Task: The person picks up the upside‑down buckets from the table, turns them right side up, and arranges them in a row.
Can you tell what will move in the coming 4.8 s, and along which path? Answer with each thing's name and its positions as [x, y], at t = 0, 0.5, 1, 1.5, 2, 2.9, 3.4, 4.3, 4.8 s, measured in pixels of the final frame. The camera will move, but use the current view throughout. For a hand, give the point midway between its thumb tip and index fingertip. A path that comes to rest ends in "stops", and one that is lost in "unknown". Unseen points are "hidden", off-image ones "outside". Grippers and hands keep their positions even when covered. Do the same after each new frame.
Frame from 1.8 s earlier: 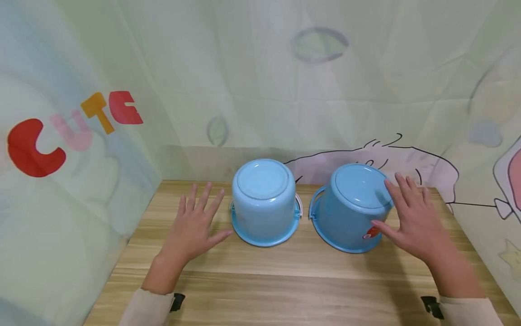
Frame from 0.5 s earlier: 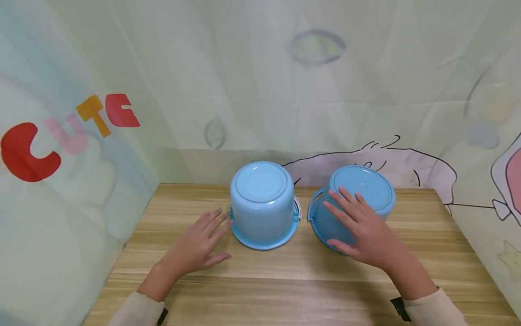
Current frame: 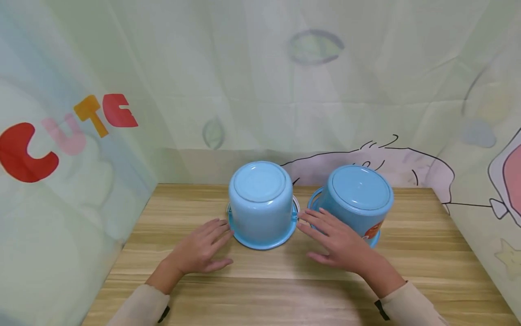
left hand: [225, 245] [225, 245] [226, 243] [226, 239] [225, 237] [228, 236] [229, 239] [227, 233] [224, 232]
right hand: [291, 238] [281, 244] [280, 241] [277, 241] [276, 240] [275, 238] [277, 239] [284, 237] [290, 235]

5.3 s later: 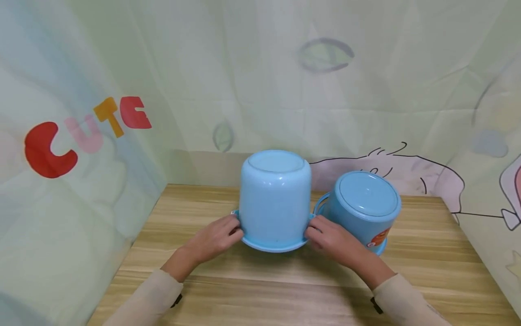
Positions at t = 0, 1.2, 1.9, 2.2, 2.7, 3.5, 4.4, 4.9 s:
light blue bucket with white handle: [275, 202] [282, 191] [283, 178] [284, 172] [283, 177] [280, 193] [280, 210] [279, 213]
left hand: [229, 231] [232, 221] [232, 210] [234, 204] [234, 198] [234, 187] stops
right hand: [302, 236] [313, 225] [314, 217] [315, 214] [317, 207] [311, 192] [308, 189] [303, 184]

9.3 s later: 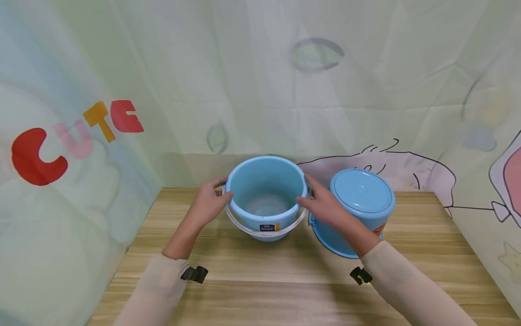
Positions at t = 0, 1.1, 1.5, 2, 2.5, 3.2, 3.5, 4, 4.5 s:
left hand: [223, 185] [223, 178] [236, 178] [258, 193] [283, 213] [307, 239] [311, 244] stops
right hand: [291, 183] [300, 177] [324, 183] [354, 200] [379, 218] [384, 231] [380, 234] [371, 238] [368, 244]

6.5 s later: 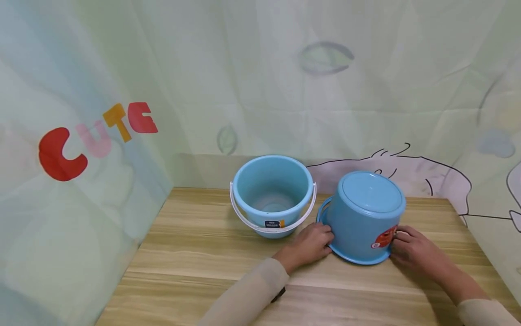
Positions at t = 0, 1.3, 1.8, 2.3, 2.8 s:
blue bucket with blue handle and red sticker: [364, 217] [364, 212] [371, 200] [376, 184] [376, 175]
left hand: [318, 246] [317, 241] [319, 227] [321, 216] [320, 207]
right hand: [376, 249] [392, 247] [401, 236] [415, 225] [421, 215]

